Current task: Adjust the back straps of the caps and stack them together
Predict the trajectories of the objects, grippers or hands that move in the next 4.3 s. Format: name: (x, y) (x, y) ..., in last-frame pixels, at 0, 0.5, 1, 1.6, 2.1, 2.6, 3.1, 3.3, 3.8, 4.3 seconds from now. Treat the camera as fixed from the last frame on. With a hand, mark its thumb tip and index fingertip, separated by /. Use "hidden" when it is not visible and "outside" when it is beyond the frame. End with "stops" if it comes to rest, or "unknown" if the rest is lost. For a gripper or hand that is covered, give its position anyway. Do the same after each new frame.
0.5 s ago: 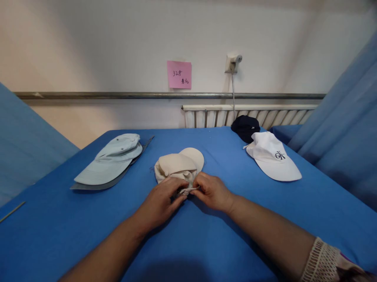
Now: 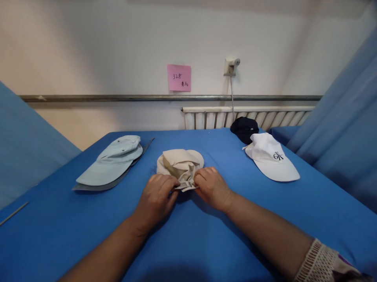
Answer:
beige baseball cap: (180, 167) (182, 169) (183, 169) (184, 168) (184, 169) (184, 170) (187, 173) (186, 173) (182, 178) (187, 181)
left hand: (177, 188)/(180, 188) (172, 185)/(170, 190) (178, 190)/(174, 194) (175, 186)/(174, 188) (178, 185)/(171, 185) (170, 184)/(169, 184) (168, 178)/(167, 175) (168, 176)/(173, 168) (162, 173)/(166, 169) (169, 183)/(177, 179)
right hand: (194, 186)/(196, 186) (205, 180)/(205, 183) (209, 182)/(203, 180) (192, 193)/(195, 188) (198, 186)/(197, 188) (189, 193)/(193, 198) (197, 191)/(197, 192) (194, 192)/(194, 193) (193, 189)/(195, 192) (208, 169)/(203, 159)

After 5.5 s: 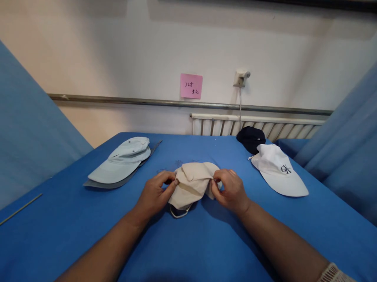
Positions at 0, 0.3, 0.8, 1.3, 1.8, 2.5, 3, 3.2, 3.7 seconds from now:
beige baseball cap: (193, 183) (193, 184) (197, 175) (194, 176) (190, 178) (185, 179) (191, 162) (188, 167) (178, 173)
left hand: (177, 182)/(177, 183) (172, 173)/(173, 175) (170, 179)/(167, 181) (168, 175)/(166, 171) (163, 176)/(166, 168) (160, 169)/(158, 166) (167, 177)/(168, 175) (166, 176)/(168, 167) (153, 173)/(157, 164)
right hand: (214, 182)/(213, 183) (207, 193)/(207, 196) (213, 177)/(215, 180) (213, 178)/(213, 182) (209, 183)/(208, 186) (214, 174)/(216, 173) (220, 171)/(224, 169) (218, 172)/(224, 170) (209, 178)/(208, 180)

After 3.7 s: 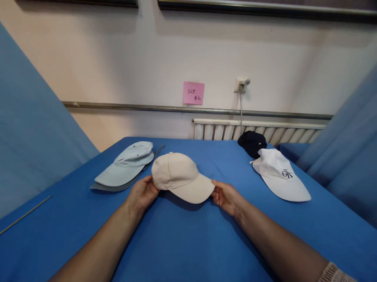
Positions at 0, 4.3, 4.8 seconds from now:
beige baseball cap: (180, 176) (233, 141) (233, 141)
pale blue baseball cap with pony logo: (127, 164) (189, 177) (207, 183)
left hand: (157, 176)/(161, 167) (180, 171)/(177, 174) (186, 180)/(185, 173)
right hand: (211, 181)/(210, 183) (192, 198)/(196, 178) (214, 174)/(212, 175)

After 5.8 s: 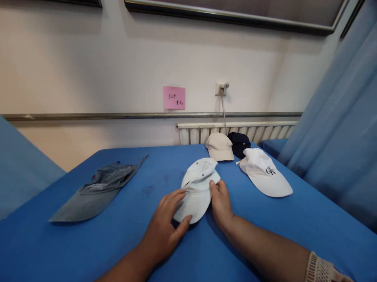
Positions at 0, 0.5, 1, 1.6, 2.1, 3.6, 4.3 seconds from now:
pale blue baseball cap with pony logo: (197, 186) (177, 174) (182, 188) (191, 176) (176, 196) (182, 190) (182, 191)
left hand: (187, 214)/(186, 193) (150, 186)/(153, 174) (177, 197)/(176, 190) (174, 199)/(179, 188) (165, 183)/(168, 175) (182, 237)/(192, 236) (181, 264)/(195, 249)
right hand: (209, 181)/(210, 185) (195, 225)/(183, 218) (208, 188)/(213, 170) (213, 186)/(211, 170) (205, 193)/(195, 191) (198, 224)/(202, 211) (203, 222)/(204, 216)

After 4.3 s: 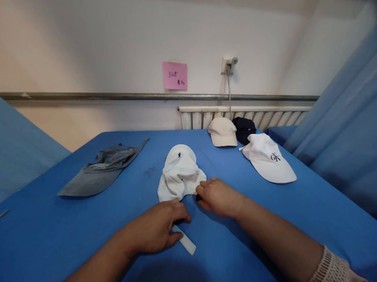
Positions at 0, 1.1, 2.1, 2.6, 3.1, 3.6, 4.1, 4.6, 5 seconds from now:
left hand: (177, 238)/(191, 226) (182, 194)/(180, 198) (187, 194)/(184, 196) (188, 195)/(184, 198) (188, 196)/(186, 199) (187, 197)/(186, 199) (184, 193)/(183, 196) (185, 194)/(183, 197) (181, 193)/(181, 200)
right hand: (200, 202)/(201, 197) (202, 199)/(193, 195) (198, 197)/(194, 195) (197, 199)/(196, 193) (196, 197)/(195, 194) (198, 195)/(195, 197) (196, 199)/(190, 198) unknown

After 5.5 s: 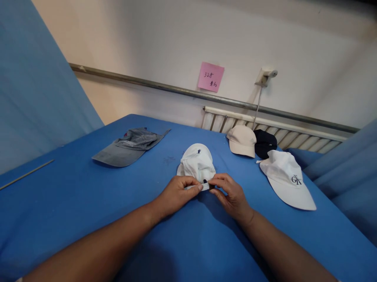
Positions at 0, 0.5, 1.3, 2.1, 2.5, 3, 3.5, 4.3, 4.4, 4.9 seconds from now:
right hand: (213, 190)/(208, 183) (211, 191)/(205, 184) (209, 193)/(204, 184) (209, 193)/(205, 184) (209, 195)/(204, 189) (210, 193)/(204, 187) (210, 193)/(206, 187) (208, 195)/(204, 190) stops

